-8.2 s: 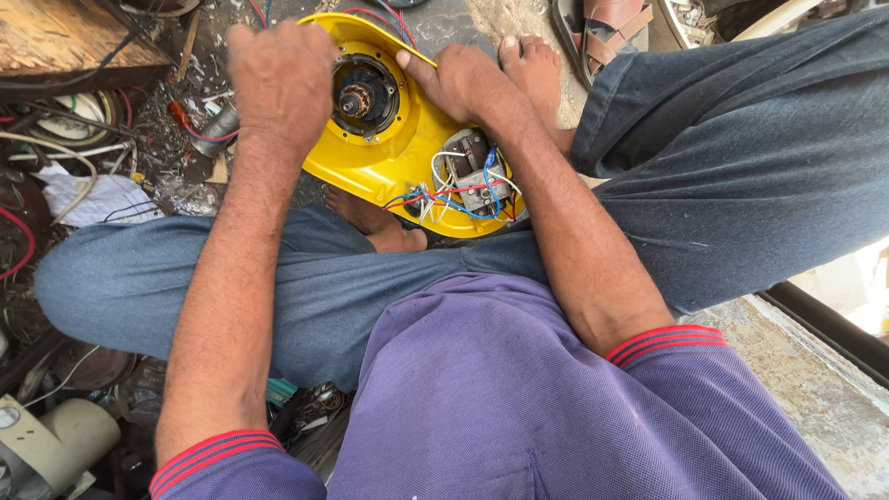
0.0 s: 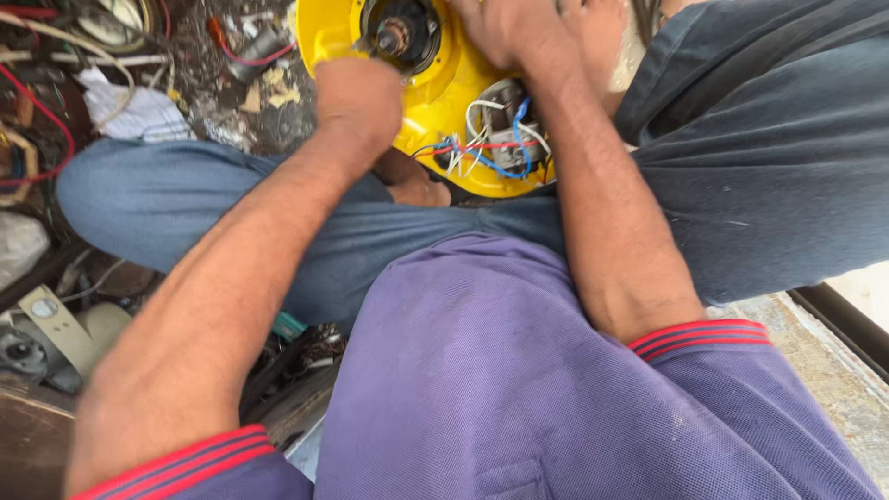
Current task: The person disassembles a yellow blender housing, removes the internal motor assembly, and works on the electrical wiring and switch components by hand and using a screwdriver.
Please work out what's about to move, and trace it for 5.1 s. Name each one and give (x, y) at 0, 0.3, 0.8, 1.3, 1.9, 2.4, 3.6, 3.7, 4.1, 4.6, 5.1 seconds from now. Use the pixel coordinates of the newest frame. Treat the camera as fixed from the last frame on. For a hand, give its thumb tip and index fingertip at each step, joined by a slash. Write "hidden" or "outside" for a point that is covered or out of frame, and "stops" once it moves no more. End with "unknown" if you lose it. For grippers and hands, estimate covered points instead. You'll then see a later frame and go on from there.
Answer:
yellow blender housing: (431, 90) (448, 89) stops
small screwdriver: (369, 53) (383, 51) (384, 49) (376, 43) (376, 54) (410, 119) (376, 51) (369, 44) (369, 48) (369, 52) (415, 123)
left hand: (390, 92)/(383, 95) (409, 94)/(400, 94) (412, 96)/(407, 94) (410, 77)/(404, 81) (408, 92)/(403, 93) (399, 83)/(394, 87) (410, 99)/(404, 95) (410, 93)/(403, 88) (411, 88)/(405, 84) (416, 93)/(412, 87) (403, 96)/(405, 77)
right hand: outside/(484, 5) outside/(501, 21) outside/(502, 19) outside/(487, 7) outside/(496, 12) outside/(493, 18) outside/(479, 3) outside/(479, 3) outside/(483, 12) outside/(483, 10) (463, 2)/outside

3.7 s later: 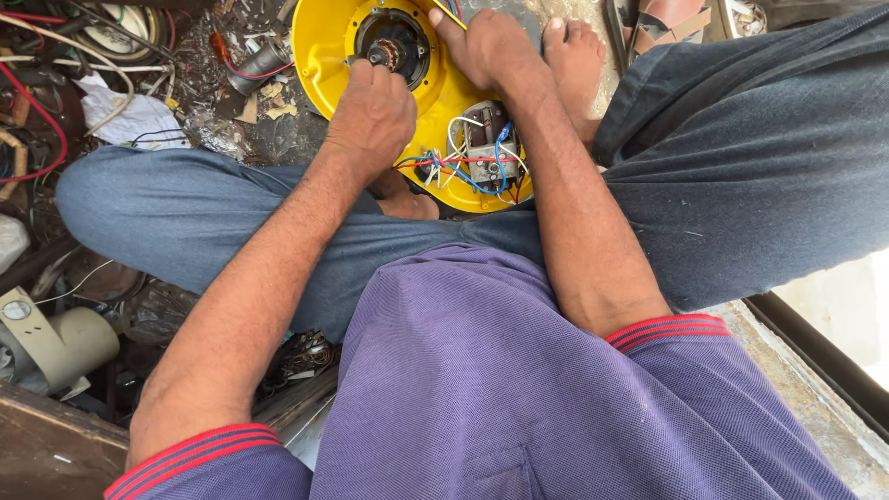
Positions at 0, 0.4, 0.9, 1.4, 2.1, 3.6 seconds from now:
small screwdriver: (358, 65) (358, 69) (357, 73) (399, 140) hidden hidden
left hand: (396, 112)/(390, 107) (397, 107)/(392, 103) (401, 112)/(398, 106) (389, 114)/(391, 97) (386, 110)/(390, 80) (389, 100)/(388, 88)
right hand: (437, 25)/(463, 31) (440, 23)/(467, 40) (437, 17)/(467, 38) (448, 30)/(449, 20) (453, 27)/(463, 26) (436, 15)/(485, 28)

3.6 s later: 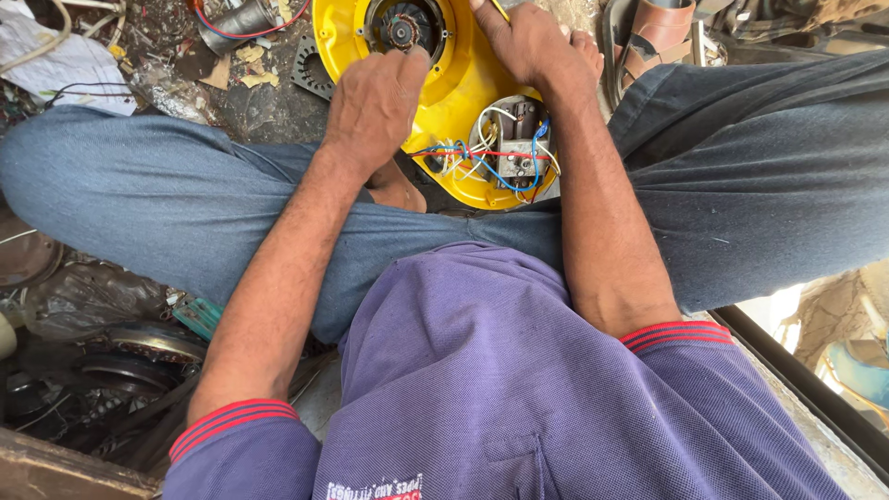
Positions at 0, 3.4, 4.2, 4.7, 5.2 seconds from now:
yellow blender housing: (444, 94) (459, 111) (442, 99) stops
left hand: (413, 84)/(415, 72) (450, 39)/(456, 29) outside outside outside

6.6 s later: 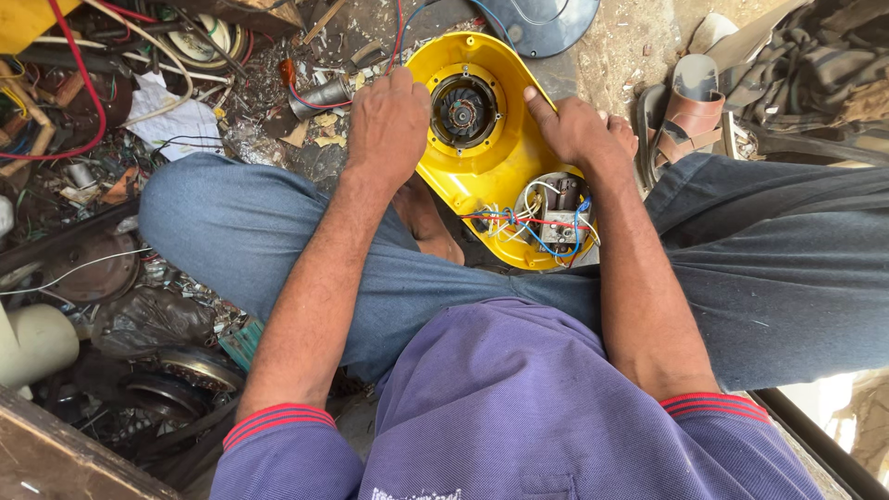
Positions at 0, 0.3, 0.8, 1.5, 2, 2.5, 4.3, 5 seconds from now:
yellow blender housing: (493, 160) (495, 160) (495, 156) (497, 155) (498, 153) (497, 152) (622, 106) (566, 89)
yellow motor cover with metal posts: hidden hidden hidden hidden hidden hidden (408, 51) (420, 24)
left hand: (415, 104)/(413, 104) (417, 105)/(414, 103) (419, 107)/(416, 102) (419, 106)/(416, 106) (428, 104)/(418, 100) (433, 99)/(435, 88) (376, 56)/(356, 48) (376, 130)/(370, 128)
right hand: (529, 94)/(561, 114) (528, 95)/(560, 117) (530, 93)/(561, 115) (533, 92)/(563, 113) (533, 91)/(562, 112) (529, 90)/(560, 112) (689, 73)/(646, 77) (619, 64)/(620, 97)

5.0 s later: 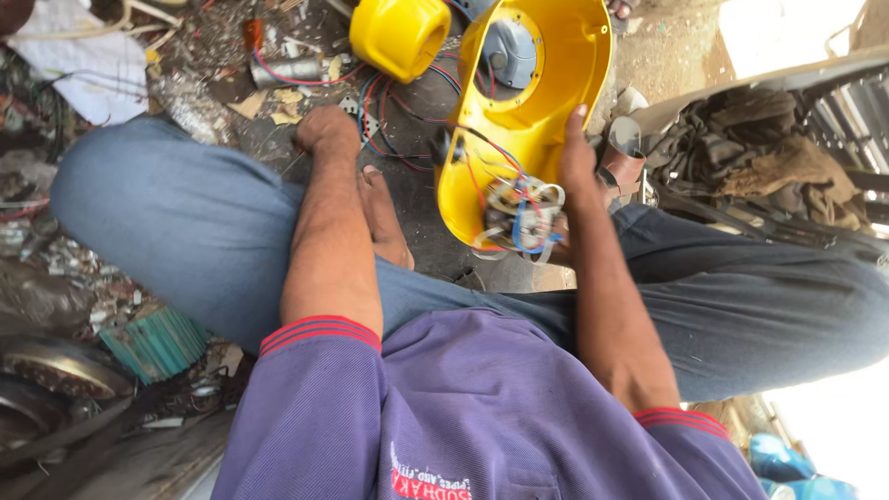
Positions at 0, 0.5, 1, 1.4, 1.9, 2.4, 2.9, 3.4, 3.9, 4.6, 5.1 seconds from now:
yellow blender housing: (525, 122) (512, 108) (505, 116) (513, 116) (506, 194) stops
yellow motor cover with metal posts: (400, 33) (395, 41) (403, 38) (421, 21) (464, 105) (455, 91) (475, 141) (537, 148) (557, 139) (533, 145) (694, 143)
left hand: (339, 128)/(331, 124) (390, 66)/(351, 32) (403, 25)/outside (413, 28)/outside (395, 82)/(433, 70) (357, 82)/(417, 63) (402, 104)/(449, 112) (433, 93)/(485, 117) (449, 142)/(458, 112) (485, 191)/(493, 127) (434, 146)/(435, 135)
right hand: (579, 110)/(569, 138) (569, 105)/(556, 138) (551, 122)/(551, 129) (567, 101)/(578, 117) (512, 213)/(556, 118) (508, 199)/(545, 166) (479, 236)/(482, 202) (504, 235)/(522, 207) (522, 219)/(521, 213) (500, 216)/(510, 196) (645, 216)/(623, 213)

